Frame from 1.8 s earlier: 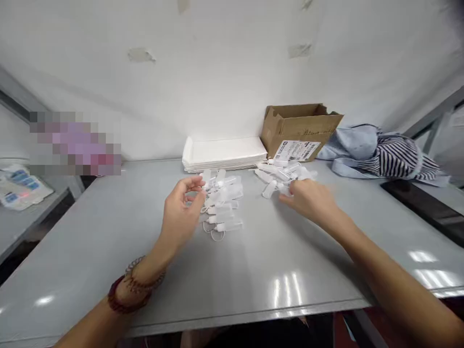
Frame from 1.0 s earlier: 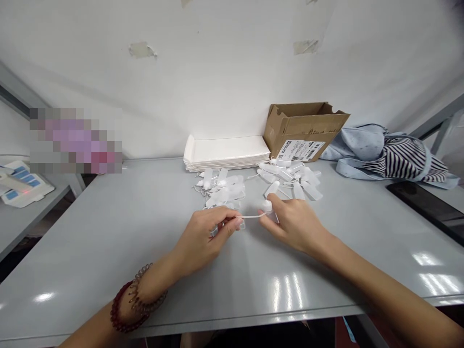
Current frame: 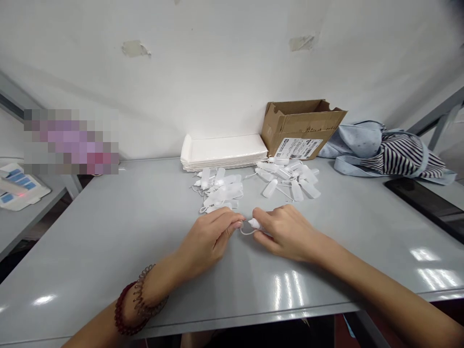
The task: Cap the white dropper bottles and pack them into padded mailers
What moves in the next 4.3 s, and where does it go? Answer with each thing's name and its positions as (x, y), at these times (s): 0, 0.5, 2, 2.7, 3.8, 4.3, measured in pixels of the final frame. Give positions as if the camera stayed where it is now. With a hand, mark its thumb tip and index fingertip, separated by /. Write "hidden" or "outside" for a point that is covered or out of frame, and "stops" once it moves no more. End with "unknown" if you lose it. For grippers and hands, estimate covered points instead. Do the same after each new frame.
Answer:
left hand: (237, 223)/(248, 224) (238, 225)/(247, 228) (237, 223)/(241, 228) (235, 230)/(242, 236) (232, 233)/(241, 239) (236, 226)/(245, 223)

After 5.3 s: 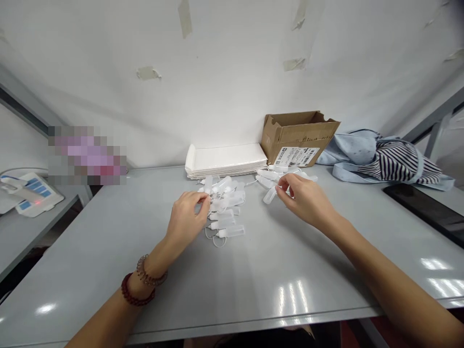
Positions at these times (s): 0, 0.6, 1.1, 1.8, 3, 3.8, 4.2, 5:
white dropper bottle with tethered cap: (270, 194) (278, 192) (285, 189) (261, 203) (258, 215) stops
left hand: (207, 198)/(211, 200) (211, 202)/(216, 203) (216, 204)/(222, 204) (223, 210)/(230, 219) (227, 217)/(240, 219) (228, 219)/(238, 227) (228, 219)/(240, 224) (226, 222)/(239, 223)
right hand: (278, 188)/(280, 190) (263, 199)/(267, 198) (274, 193)/(276, 191) (266, 201)/(258, 196) (262, 205)/(253, 211) (263, 203)/(256, 207) stops

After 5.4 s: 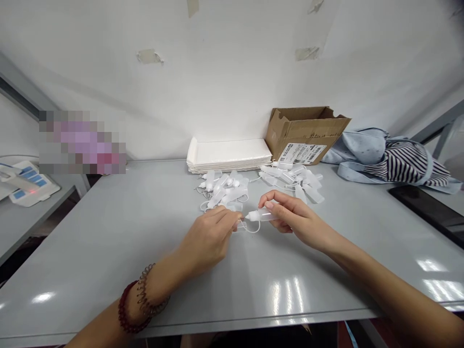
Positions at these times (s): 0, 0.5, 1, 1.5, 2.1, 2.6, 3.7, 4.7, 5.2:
white dropper bottle with tethered cap: (262, 216) (265, 213) (266, 217) (264, 213) (263, 216) (260, 218) (262, 222) (264, 212) (226, 179)
left hand: (227, 222)/(242, 225) (236, 222)/(247, 219) (238, 216)/(245, 232) (236, 210)/(243, 228) (236, 210)/(241, 233) (240, 212)/(238, 236) (240, 219)/(242, 229) (243, 217)/(245, 229) (212, 191)/(215, 196)
right hand: (266, 201)/(262, 210) (269, 198)/(263, 209) (268, 201)/(263, 213) (270, 199)/(262, 213) (266, 200)/(260, 213) (266, 203)/(259, 215) (267, 206)/(263, 217) (268, 194)/(265, 208) (273, 185)/(271, 177)

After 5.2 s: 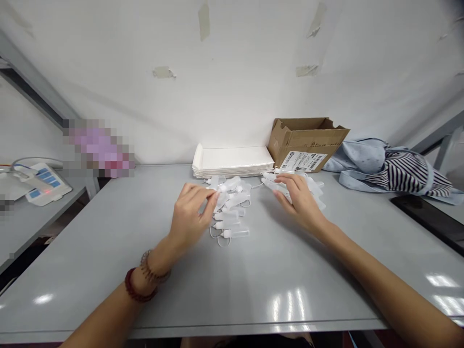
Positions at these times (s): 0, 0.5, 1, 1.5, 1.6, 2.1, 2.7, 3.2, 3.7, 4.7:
white dropper bottle with tethered cap: hidden hidden (282, 187) (266, 201) (266, 203) (265, 204) (254, 217) (256, 218) (255, 217) (253, 221)
left hand: (217, 195)/(219, 201) (208, 195)/(215, 194) (210, 197)/(217, 195) (247, 227)/(252, 223) (253, 236)/(254, 236) (248, 228)/(249, 236) (241, 220)/(249, 219) stops
right hand: (275, 192)/(273, 183) (279, 189)/(271, 186) (280, 186)/(279, 188) (264, 211)/(266, 201) (264, 213)/(263, 202) (265, 212)/(262, 203) (264, 224)/(250, 214) (264, 224)/(251, 213) (272, 218)/(254, 214) (268, 224)/(248, 218)

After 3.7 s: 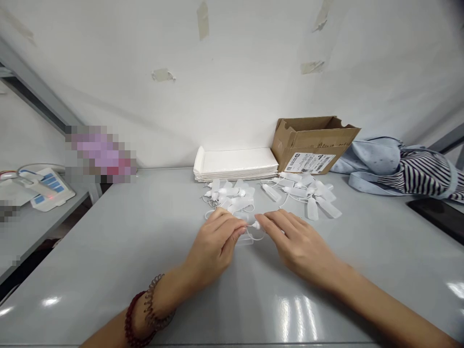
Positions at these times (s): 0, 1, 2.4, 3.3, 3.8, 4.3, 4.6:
white dropper bottle with tethered cap: (258, 225) (257, 229) (265, 253) (250, 205) (240, 204) (240, 204) hidden
white dropper bottle with tethered cap: (271, 192) (271, 192) (271, 192) (271, 192) (272, 191) (276, 195) (275, 207)
left hand: (243, 229)/(252, 230) (244, 230)/(254, 230) (262, 262)/(261, 268) (233, 220)/(238, 228) (220, 211)/(219, 212) (235, 227)/(240, 232) (241, 224)/(241, 211)
right hand: (277, 227)/(257, 222) (273, 233)/(251, 226) (277, 246)/(251, 250) (268, 217)/(262, 197) (272, 203)/(267, 195) (280, 201)/(282, 203) (282, 204)/(277, 204)

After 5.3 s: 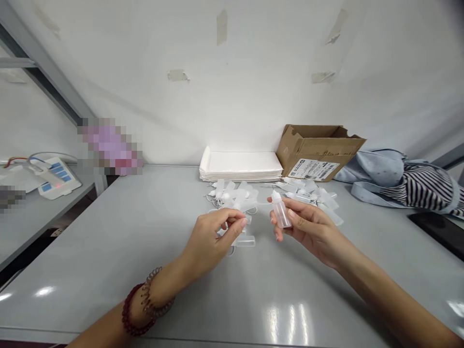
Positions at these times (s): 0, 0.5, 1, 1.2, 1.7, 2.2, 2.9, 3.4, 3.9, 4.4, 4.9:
white dropper bottle with tethered cap: (281, 211) (274, 220) (270, 235) (270, 241) (270, 244) (270, 245) (270, 242) (268, 236) (264, 242) stops
left hand: (244, 221)/(246, 225) (239, 216)/(243, 215) (239, 217)/(245, 220) (240, 216)/(244, 217) (243, 219)/(251, 225) (244, 219)/(253, 226) (244, 225)/(253, 232) (244, 226)/(251, 215) (268, 266)/(256, 212) (264, 263)/(257, 216) (269, 269)/(257, 213)
right hand: (288, 210)/(270, 206) (278, 218)/(264, 212) (270, 236)/(263, 233) (268, 242)/(262, 239) (268, 241)/(251, 240) (268, 243)/(251, 240) (265, 238)/(252, 242) (266, 230)/(258, 235) (262, 235)/(256, 236) (262, 237)/(249, 235) (263, 239)/(250, 235)

